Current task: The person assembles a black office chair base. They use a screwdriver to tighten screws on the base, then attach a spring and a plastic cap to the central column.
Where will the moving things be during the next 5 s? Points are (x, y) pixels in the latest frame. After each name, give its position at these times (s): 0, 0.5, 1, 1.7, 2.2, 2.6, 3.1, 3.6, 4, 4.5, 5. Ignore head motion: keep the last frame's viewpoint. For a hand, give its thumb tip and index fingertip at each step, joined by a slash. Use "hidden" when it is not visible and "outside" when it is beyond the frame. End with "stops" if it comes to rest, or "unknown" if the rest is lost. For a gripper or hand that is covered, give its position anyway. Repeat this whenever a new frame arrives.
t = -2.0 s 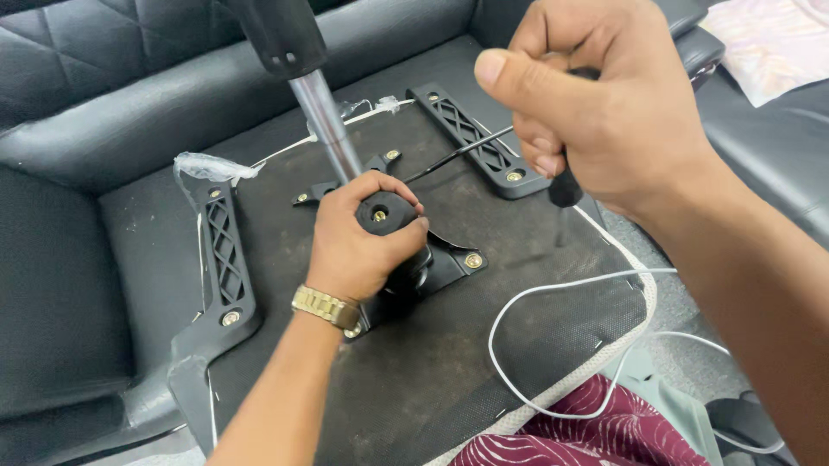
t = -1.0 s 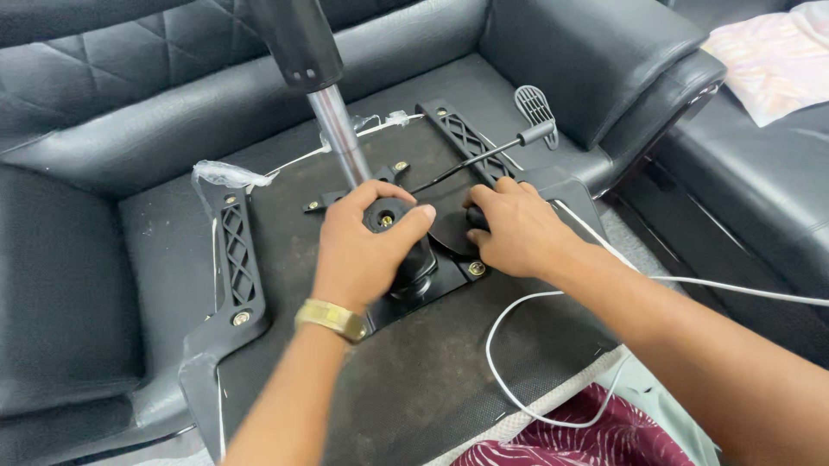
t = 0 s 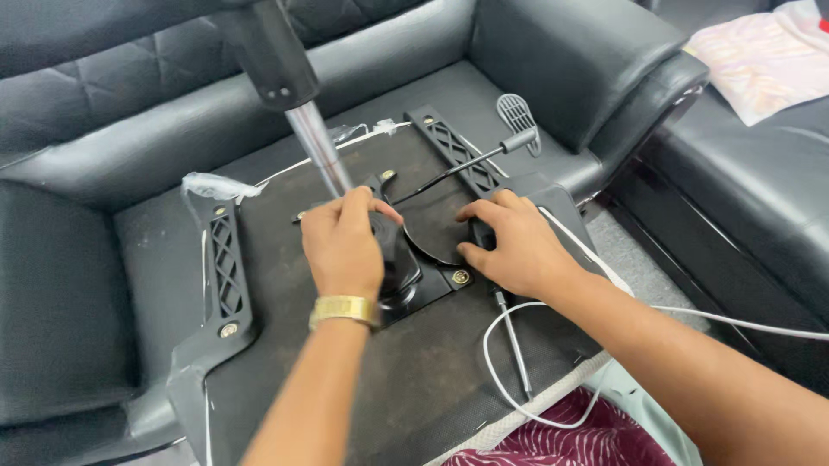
black plastic tension knob cap: (387, 252) (365, 267) (370, 249) (361, 248) (372, 249) (366, 245) (369, 245) (369, 253) (376, 239) (362, 241) (363, 245)
black-handled screwdriver: (500, 298) (484, 294) (495, 297) (486, 296) (495, 300) (493, 296) (492, 297) (492, 303) (497, 300) (489, 301) (490, 301)
left hand: (366, 198)/(388, 216) (391, 236)/(398, 237) (402, 267)/(383, 222) (401, 286)/(414, 207) (376, 277)/(306, 228) (419, 321)/(361, 295) (341, 269)/(292, 245) (380, 305)/(329, 258) (404, 250)/(339, 187) (378, 269)/(347, 204) (396, 261)/(340, 225)

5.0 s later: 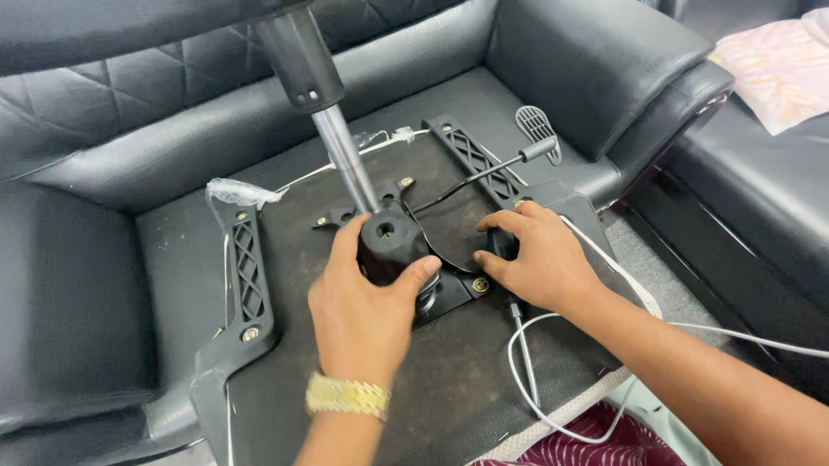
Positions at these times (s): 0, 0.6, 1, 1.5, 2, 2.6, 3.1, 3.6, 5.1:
black plastic tension knob cap: (392, 249) (390, 238) (386, 235) stops
left hand: (427, 266)/(371, 228) (361, 291)/(323, 273) (401, 260)/(375, 177) (418, 252)/(386, 188) (378, 194)/(340, 234) (293, 229)/(327, 213) (273, 225)/(328, 204) (392, 312)/(367, 266) (385, 296)/(392, 304)

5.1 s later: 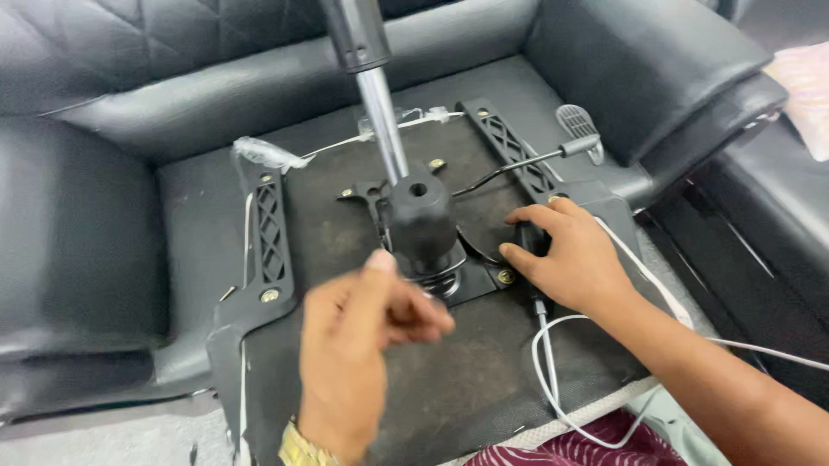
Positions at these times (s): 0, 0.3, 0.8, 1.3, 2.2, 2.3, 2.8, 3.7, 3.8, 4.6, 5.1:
black plastic tension knob cap: (421, 219) (415, 217) (430, 217) (434, 207) (511, 134) (527, 151) (519, 233) (529, 207) (530, 206) (527, 179) (263, 170)
black-handled screwdriver: (539, 306) (529, 308) (442, 108) stops
left hand: (421, 277)/(422, 288) (408, 182)/(367, 162) (435, 260)/(398, 223) (454, 258)/(409, 229) (444, 240)/(404, 218) (443, 240)/(404, 213) (452, 251)/(409, 221) (296, 181)/(294, 176) (268, 178)/(263, 172) (249, 204)/(240, 189) (251, 203)/(245, 182)
right hand: (506, 251)/(513, 220) (497, 254)/(503, 223) (419, 242)/(419, 176) (435, 209)/(422, 161) (537, 112)/(518, 99) (545, 133)/(527, 118) (489, 192)/(493, 188) (495, 220)/(510, 197) (499, 220)/(512, 198) (509, 162)/(518, 150) (256, 202)/(251, 171)

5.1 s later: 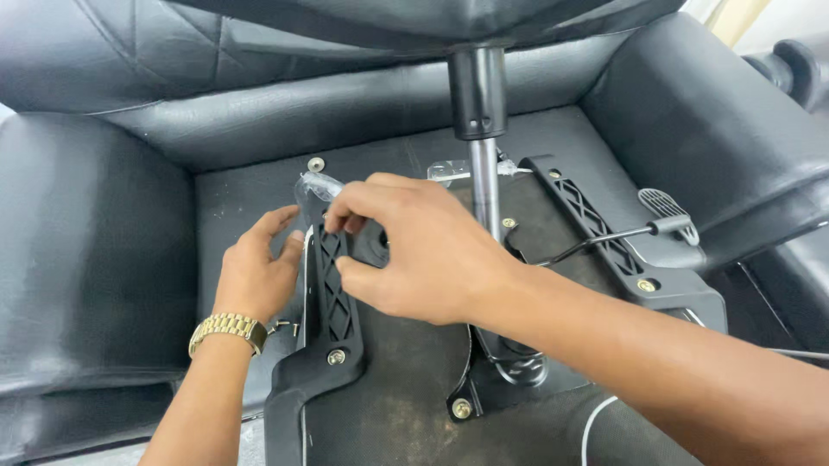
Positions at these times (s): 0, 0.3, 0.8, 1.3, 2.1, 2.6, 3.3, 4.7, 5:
black plastic tension knob cap: (370, 243) (301, 206) hidden hidden hidden hidden hidden hidden (398, 268)
large metal washer: (316, 164) (316, 164) (316, 164) (316, 164) (316, 164) (316, 164) (316, 164) hidden (299, 233)
left hand: (298, 235)/(292, 209) (295, 240)/(292, 206) (295, 217)/(284, 187) (305, 226)/(299, 193) (311, 260)/(308, 225) (308, 238)/(304, 205) (317, 228)/(316, 190) (315, 275)/(316, 268) (289, 222)/(282, 223)
right hand: (340, 266)/(336, 227) (295, 228)/(284, 187) (320, 241)/(297, 171) (334, 247)/(306, 183) (337, 261)/(311, 219) (342, 270)/(323, 242) (348, 274)/(324, 242) (356, 273)/(331, 247) (362, 260)/(334, 232)

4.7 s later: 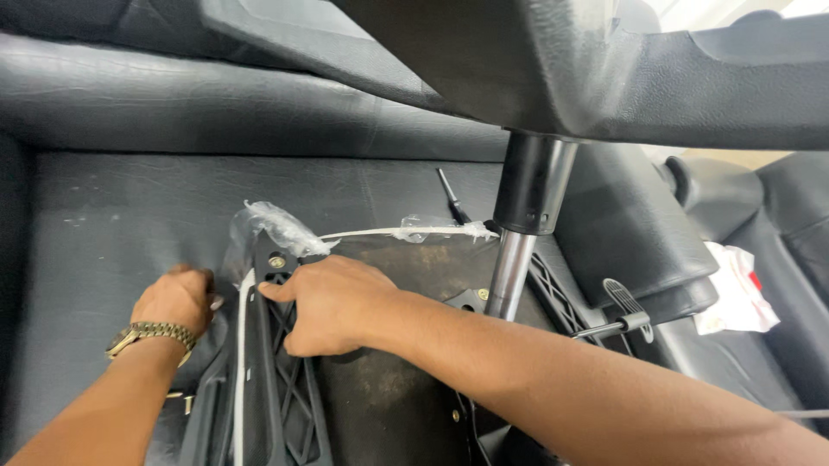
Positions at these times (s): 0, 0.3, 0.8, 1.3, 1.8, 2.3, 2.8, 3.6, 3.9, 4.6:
black plastic tension knob cap: hidden (350, 337) (382, 292) (707, 407) (583, 424) (604, 459) (579, 450) (581, 425) (595, 432) (604, 431)
large metal washer: hidden (206, 247) (278, 265) (369, 329) (389, 296) (383, 352) (457, 338) (367, 359) (361, 363) (461, 312)
left hand: (211, 298)/(212, 287) (204, 241)/(191, 239) (281, 263)/(269, 270) (385, 332)/(378, 332) (412, 305)/(409, 301) (425, 360)/(428, 350) (504, 378)/(489, 361) (370, 360)/(452, 314) (419, 334)/(444, 333) (507, 339)/(509, 316)
right hand: (304, 344)/(265, 293) (311, 324)/(273, 273) (333, 265)/(320, 199) (736, 355)/(705, 337) (603, 388)/(588, 381) (578, 446)/(591, 397) (549, 454)/(555, 398) (557, 432)/(552, 387) (567, 441)/(559, 380) (588, 417)/(582, 357)

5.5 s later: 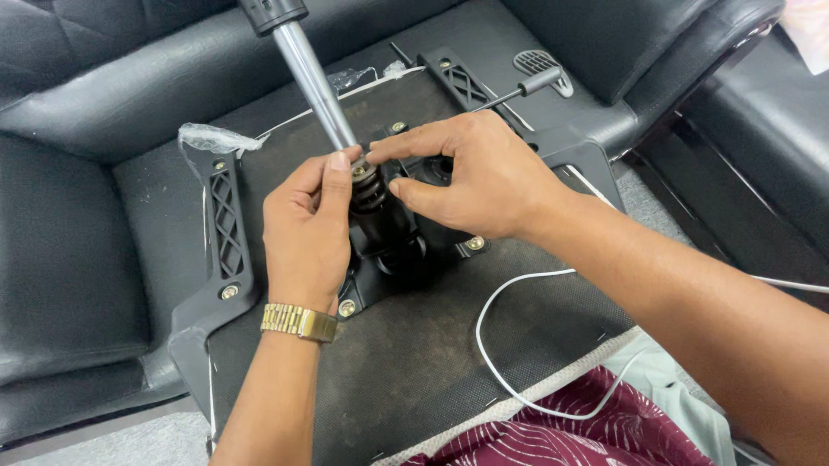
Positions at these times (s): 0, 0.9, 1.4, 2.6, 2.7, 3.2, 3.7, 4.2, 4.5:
black plastic tension knob cap: (434, 175) (479, 100) (464, 114) (343, 150) (341, 151) (400, 105) (430, 168) (484, 150) (492, 163)
large metal washer: (361, 168) (360, 172) (361, 175) hidden hidden (369, 174) (370, 158) (448, 96) (455, 111)
metal coil spring: (368, 190) (368, 190) (368, 190) (368, 190) (368, 190) (368, 190) (351, 190) (337, 170) (346, 175)
left hand: (342, 163)/(361, 156) (367, 176)/(366, 158) (368, 180)/(366, 157) (377, 193)/(376, 182) (376, 192)/(373, 182) (354, 170)/(359, 157) (347, 172)/(362, 145) (351, 172)/(344, 136) (353, 172)/(346, 137)
right hand: (395, 191)/(369, 154) (482, 32)/(462, 68) (485, 74)/(445, 94) (328, 182)/(303, 110) (332, 183)/(310, 115) (409, 75)/(398, 43) (379, 170)/(370, 151) (448, 114)/(444, 98) (456, 127)/(452, 115)

